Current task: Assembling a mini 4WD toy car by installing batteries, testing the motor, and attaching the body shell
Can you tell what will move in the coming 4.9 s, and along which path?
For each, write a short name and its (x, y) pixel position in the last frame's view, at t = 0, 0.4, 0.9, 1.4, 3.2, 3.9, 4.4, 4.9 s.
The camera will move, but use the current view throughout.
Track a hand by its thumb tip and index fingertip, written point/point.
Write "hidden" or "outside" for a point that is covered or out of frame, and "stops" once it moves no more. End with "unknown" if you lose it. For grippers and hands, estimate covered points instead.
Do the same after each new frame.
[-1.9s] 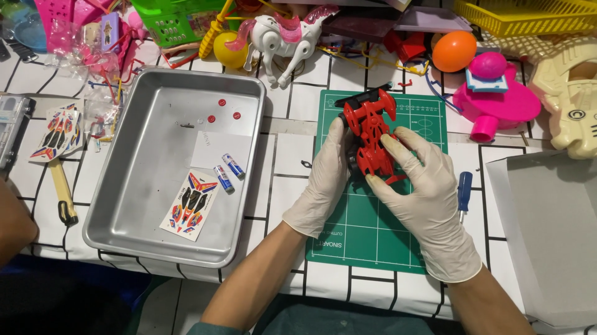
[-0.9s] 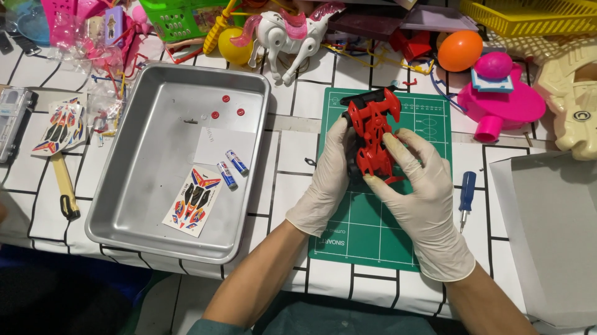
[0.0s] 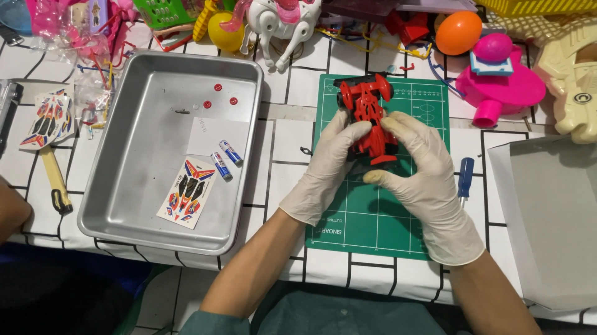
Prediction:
red and black mini 4WD toy car: (368, 118) (366, 122) (368, 125) (366, 126) (302, 87) (341, 106) (349, 115) (351, 114)
left hand: (375, 125)/(370, 98) (370, 121)/(366, 106) (374, 126)/(369, 114) (370, 123)/(375, 117) (293, 91)/(308, 65) (329, 96)/(336, 92) (338, 101)/(349, 101) (340, 104)/(351, 104)
right hand: (360, 179)/(387, 120) (382, 149)/(383, 134) (385, 147)/(387, 135) (384, 146)/(384, 139) (301, 136)/(298, 117) (366, 140)/(374, 121) (370, 139)/(386, 129) (371, 138)/(387, 133)

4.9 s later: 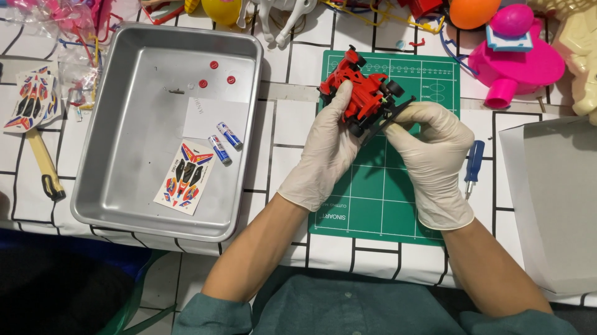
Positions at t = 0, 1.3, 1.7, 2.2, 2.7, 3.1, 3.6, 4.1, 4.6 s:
red and black mini 4WD toy car: (360, 93) (364, 101) (359, 106) (358, 103) stops
left hand: (348, 81)/(358, 82) (358, 91)/(373, 93) (358, 92)/(366, 98) (355, 90)/(364, 93) (354, 92)/(367, 95) stops
right hand: (380, 119)/(398, 113) (393, 110)/(382, 114) (416, 112)/(375, 120) (404, 112)/(380, 116) (398, 114)/(377, 117) (385, 120)/(381, 117) (375, 127)/(382, 118) (414, 119)/(371, 122) (419, 116)/(369, 121)

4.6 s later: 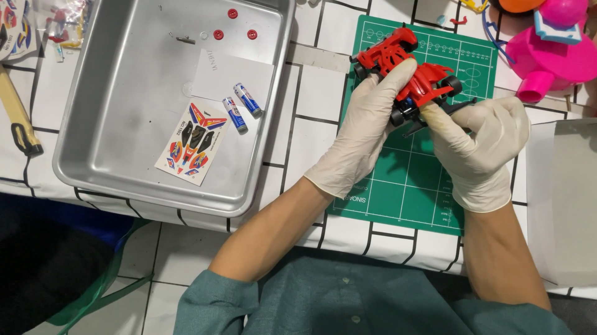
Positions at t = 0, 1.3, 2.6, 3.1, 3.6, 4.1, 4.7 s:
red and black mini 4WD toy car: (409, 75) (408, 70) (420, 77) (414, 77) (396, 67) (389, 41) (393, 40)
left hand: (408, 63)/(416, 68) (409, 58)/(415, 66) (421, 75)/(417, 67) (415, 67)/(415, 66) (393, 59)/(400, 67) (390, 44)/(391, 46) (412, 40)/(402, 31)
right hand: (474, 100)/(422, 100) (436, 101)/(446, 88) (430, 101)/(439, 69) (430, 100)/(437, 71) (482, 66)/(480, 50) (255, 37)/(251, 22) (251, 28)/(249, 17)

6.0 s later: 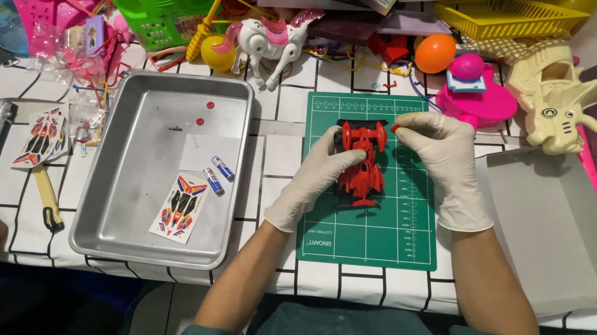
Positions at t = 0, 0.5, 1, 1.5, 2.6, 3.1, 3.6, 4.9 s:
red and black mini 4WD toy car: (362, 162) (363, 167) (366, 168) (365, 170) (353, 158) (348, 131) (358, 148) (354, 163)
small red guide roller: (210, 105) (210, 105) (210, 105) (210, 105) (210, 105) hidden hidden (335, 121)
left hand: (369, 158)/(361, 140) (374, 161)/(368, 145) (375, 165)/(371, 147) (373, 169)/(370, 149) (347, 150)/(344, 134) (324, 142)/(318, 123) (354, 144)/(342, 118) (362, 153)/(353, 129)
right hand: (392, 131)/(401, 115) (393, 129)/(401, 115) (391, 132)/(400, 119) (394, 136)/(395, 124) (259, 123)/(239, 117) (236, 102)/(226, 105) (233, 92)/(221, 93) (340, 123)/(334, 112)

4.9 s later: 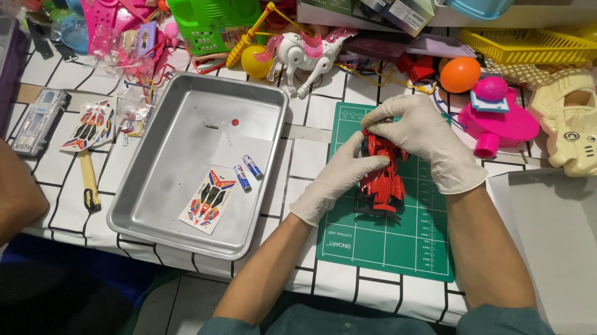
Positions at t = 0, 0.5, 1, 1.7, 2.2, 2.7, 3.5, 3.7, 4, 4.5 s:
red and black mini 4WD toy car: (382, 170) (384, 173) (382, 172) (380, 171) (374, 139) (370, 136) (368, 156) stops
small red guide roller: hidden hidden hidden (403, 141) (391, 121) (382, 108) (386, 118) (387, 115) stops
small red guide roller: (365, 130) (367, 133) (365, 133) (361, 132) (349, 120) (340, 112) (341, 122) (344, 120) stops
small red guide roller: (235, 122) (235, 122) (235, 122) (235, 122) (235, 122) (290, 138) (409, 172) (409, 186) (404, 192) (399, 196)
left hand: (391, 161)/(382, 139) (392, 166)/(384, 140) (392, 165)/(384, 141) (382, 159)/(384, 141) (369, 146)/(367, 136) (341, 128)/(339, 111) (367, 140)/(363, 130) (369, 138)/(364, 130) stops
right hand: (369, 132)/(365, 121) (372, 135)/(366, 122) (371, 134)/(363, 123) (372, 115)/(370, 108) (248, 122)/(235, 121) (240, 118)/(239, 118) (408, 177)/(411, 162) (408, 192)/(409, 178) (404, 200)/(404, 187) (399, 205)/(398, 190)

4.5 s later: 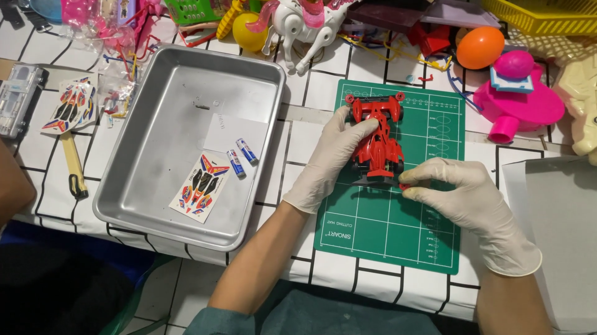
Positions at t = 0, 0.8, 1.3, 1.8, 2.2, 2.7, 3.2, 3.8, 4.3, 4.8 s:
red and black mini 4WD toy car: (377, 139) (377, 140) (377, 139) (375, 139) (376, 141) (385, 144) (389, 149) (385, 156) (382, 148) (381, 142)
small red guide roller: (400, 96) (400, 98) (400, 97) (397, 96) (399, 97) (406, 104) (416, 117) (406, 124) (404, 116) (402, 113)
small red guide roller: (350, 99) (349, 100) (350, 100) (347, 99) (349, 99) (358, 105) (371, 106) (364, 109) (359, 111) (357, 108)
small red guide roller: (404, 186) (403, 187) (403, 188) (402, 186) (400, 187) (408, 192) (400, 200) (399, 204) (402, 195) (401, 192)
left hand: (375, 120)/(371, 112) (374, 121)/(370, 110) (375, 121)/(371, 111) (375, 120)/(369, 111) (376, 121)/(368, 111) (384, 130)/(375, 120) (392, 137)/(369, 117) (388, 143)/(374, 126) (362, 167)/(369, 153) (364, 176)/(366, 141)
right hand: (404, 195)/(403, 180) (402, 199)/(402, 181) (401, 199)/(403, 182) (401, 199)/(403, 181) (415, 189)/(418, 167) (412, 168)/(410, 149) (407, 173)/(408, 156) (403, 182)/(404, 155) (402, 175)/(403, 153) (406, 167)/(407, 149)

